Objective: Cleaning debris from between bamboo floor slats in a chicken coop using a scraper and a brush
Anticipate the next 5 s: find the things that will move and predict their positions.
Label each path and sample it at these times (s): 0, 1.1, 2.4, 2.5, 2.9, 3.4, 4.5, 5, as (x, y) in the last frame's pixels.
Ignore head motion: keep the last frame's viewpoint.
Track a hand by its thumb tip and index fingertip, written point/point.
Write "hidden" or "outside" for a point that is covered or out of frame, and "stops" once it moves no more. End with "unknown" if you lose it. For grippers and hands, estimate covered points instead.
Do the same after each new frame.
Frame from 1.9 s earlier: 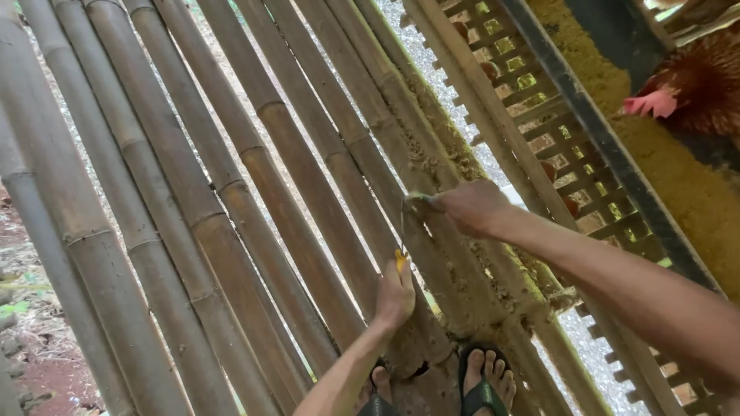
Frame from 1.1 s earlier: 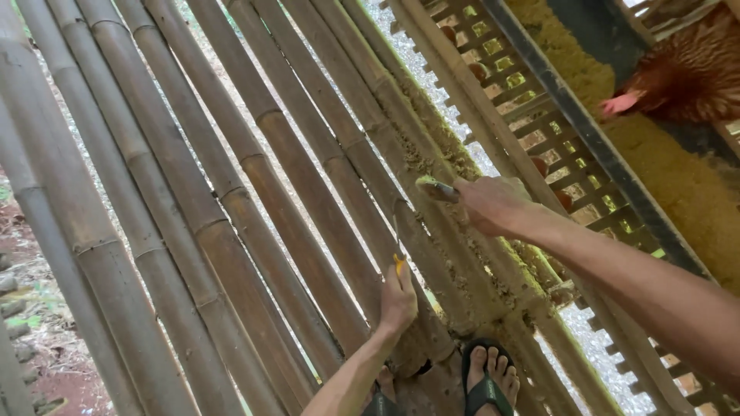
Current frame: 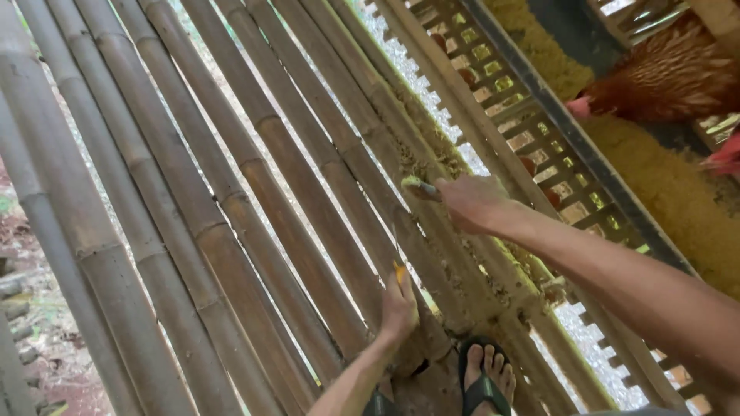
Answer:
yellow-handled metal hook scraper: (399, 267) (363, 264) (324, 274) (320, 277) (299, 232) (272, 224) (317, 222) (322, 237)
brush with red-orange handle: (432, 192) (374, 153) (318, 110) (310, 97) (295, 80) (301, 82) (327, 140) (371, 112)
left hand: (404, 271)/(410, 278) (370, 266)/(381, 281) (333, 275)/(340, 294) (329, 277)/(338, 295) (304, 228)/(316, 241) (280, 226)/(290, 242) (324, 224)/(338, 239) (327, 240)/(341, 253)
right hand: (454, 211)/(451, 201) (386, 158)/(390, 162) (334, 101)/(344, 117) (321, 98)/(339, 102) (315, 80)/(309, 86) (303, 82)/(304, 82) (351, 161)/(338, 140) (378, 123)/(380, 123)

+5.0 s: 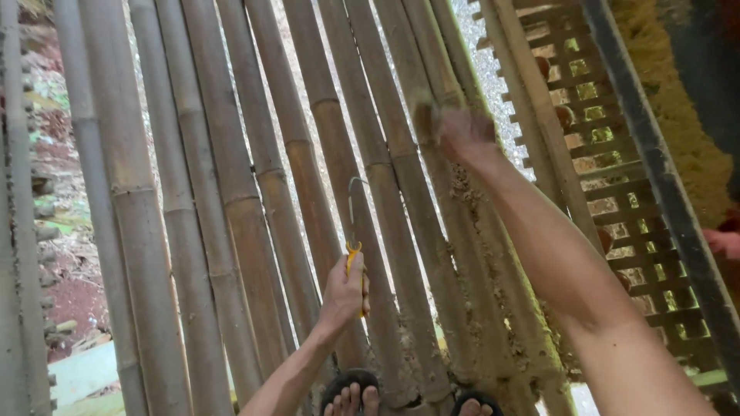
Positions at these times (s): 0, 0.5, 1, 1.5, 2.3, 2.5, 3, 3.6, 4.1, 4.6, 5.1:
yellow-handled metal hook scraper: (354, 251) (367, 265) (357, 292) (366, 289) (410, 258) (430, 234) (451, 264) (441, 242) (435, 250) (437, 252) (446, 205)
brush with red-orange handle: (442, 124) (452, 154) (448, 183) (460, 203) (474, 170) (486, 190) (492, 203) (510, 213) (504, 238) (497, 243) (497, 244)
left hand: (359, 256)/(369, 274) (372, 270)/(381, 286) (363, 297)/(374, 314) (373, 295)/(382, 310) (422, 276)/(418, 279) (441, 248)/(435, 249) (468, 282)/(453, 276) (455, 259)/(448, 260) (443, 266)/(437, 269) (449, 270)/(445, 272) (460, 211)/(456, 220)
right hand: (445, 139)/(447, 137) (463, 170)/(472, 169) (454, 205)/(460, 202) (474, 214)/(478, 210) (470, 195)/(483, 188) (492, 202)/(495, 211) (505, 220)/(501, 229) (513, 225)/(520, 223) (499, 238)/(499, 238) (489, 242)/(487, 238) (492, 244)/(488, 236)

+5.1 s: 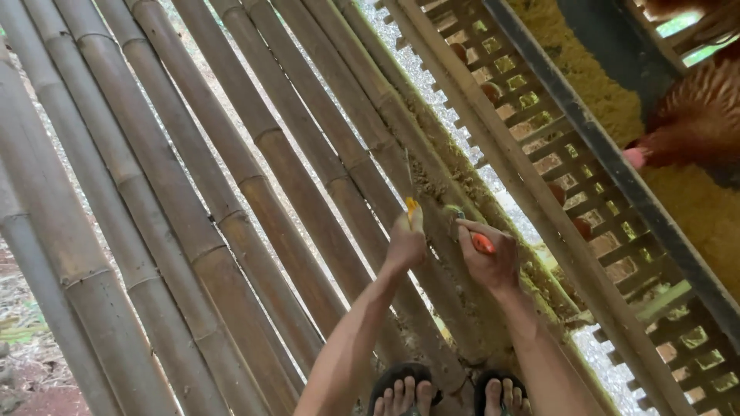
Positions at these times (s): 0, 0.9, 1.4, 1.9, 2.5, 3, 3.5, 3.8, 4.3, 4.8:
yellow-handled metal hook scraper: (410, 205) (416, 244) (409, 230) (412, 257) (417, 213) (438, 226) (434, 219) (434, 228) (429, 228) (415, 249)
brush with red-orange handle: (468, 229) (472, 232) (472, 234) (474, 233) (470, 238) (467, 234) (467, 236) (469, 241) (484, 228) (457, 220)
left hand: (425, 208)/(424, 216) (422, 245)/(428, 254) (419, 230)/(420, 242) (419, 258)/(425, 263) (427, 226)/(420, 227) (452, 241)/(436, 236) (446, 232)/(427, 228) (445, 235)/(428, 232) (442, 243)/(433, 248) (430, 264)/(425, 277)
right hand: (463, 230)/(458, 223) (465, 235)/(459, 229) (467, 233)/(460, 227) (468, 233)/(462, 227) (463, 235)/(458, 228) (461, 234)/(456, 228) (462, 233)/(457, 228) (461, 237)/(457, 231) (480, 228)/(474, 222) (449, 221)/(446, 215)

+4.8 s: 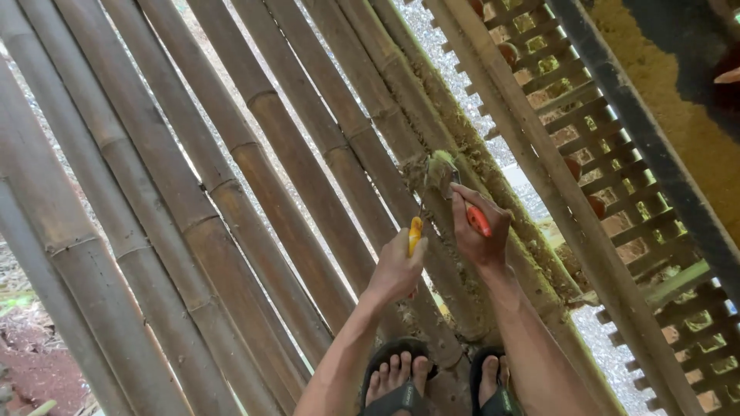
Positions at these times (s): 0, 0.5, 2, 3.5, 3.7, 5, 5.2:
yellow-handled metal hook scraper: (416, 225) (401, 234) (404, 220) (450, 249) (453, 261) (479, 255) (492, 284)
brush with red-orange handle: (461, 195) (444, 205) (416, 153) (454, 164) (457, 165) (469, 153) (472, 159)
left hand: (432, 242)/(426, 254) (409, 246)/(409, 256) (414, 228)/(413, 249) (465, 255)/(468, 258) (468, 262)/(471, 269) (496, 266)/(494, 267) (502, 300)/(496, 284)
right hand: (453, 197)/(450, 190) (437, 206)/(432, 202) (414, 160)/(425, 173) (441, 166)/(443, 172) (442, 171)/(444, 176) (457, 163)/(453, 158) (462, 163)/(456, 164)

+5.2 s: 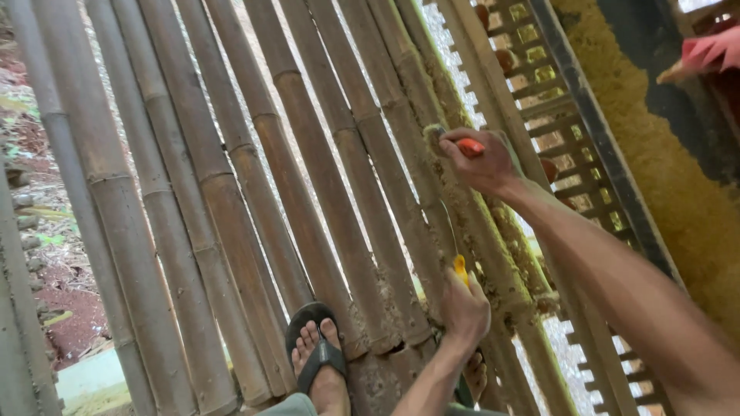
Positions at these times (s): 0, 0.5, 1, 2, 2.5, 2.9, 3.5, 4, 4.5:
yellow-handled metal hook scraper: (459, 263) (448, 259) (427, 231) (447, 250) (453, 255) (455, 264) (430, 265) (430, 260) (433, 267)
brush with red-orange handle: (453, 142) (446, 159) (439, 157) (442, 151) (447, 153) (445, 153) (433, 162) (440, 157) (440, 161)
left hand: (465, 277)/(464, 265) (461, 271)/(458, 272) (446, 236)/(440, 239) (457, 260)/(448, 250) (469, 264)/(461, 257) (466, 260)/(453, 267) (434, 261)/(452, 279) (437, 254)/(440, 259) (440, 267)/(448, 270)
right hand: (443, 145)/(439, 146) (436, 164)/(434, 163) (430, 164)/(428, 161) (431, 157)/(430, 157) (435, 157)/(433, 154) (437, 156)/(435, 157) (424, 165)/(422, 165) (429, 161)/(427, 160) (430, 168)/(428, 166)

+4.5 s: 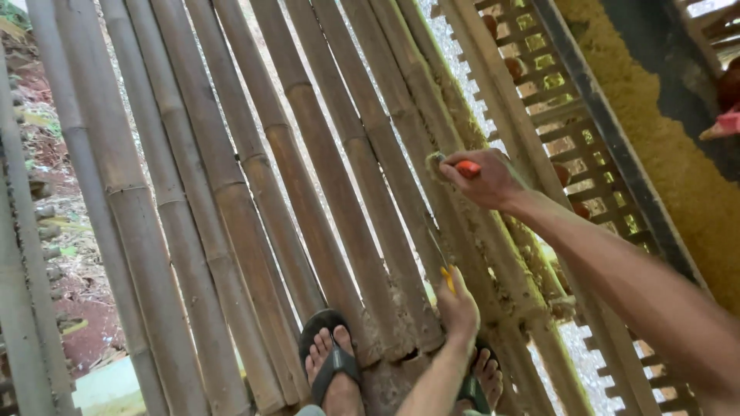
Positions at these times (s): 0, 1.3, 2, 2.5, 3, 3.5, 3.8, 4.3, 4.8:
yellow-handled metal hook scraper: (446, 273) (444, 290) (417, 263) (419, 262) (410, 260) (403, 257) (405, 256) (421, 253) (424, 247)
brush with red-orange handle: (452, 166) (443, 180) (440, 189) (442, 187) (428, 184) (401, 174) (422, 158) (431, 176) (417, 134)
left hand: (454, 272)/(461, 276) (448, 284)/(467, 314) (422, 260)/(439, 275) (425, 258)/(440, 273) (417, 257)/(434, 273) (409, 254)/(425, 270) (410, 252)/(427, 270) (427, 252)/(441, 268) (435, 248)/(446, 259)
right hand: (443, 173)/(440, 172) (436, 183)/(431, 187) (435, 192)/(435, 198) (431, 184)/(436, 200) (422, 187)/(435, 197) (392, 183)/(402, 191) (411, 158)/(422, 170) (420, 181)/(433, 187) (411, 147)/(419, 155)

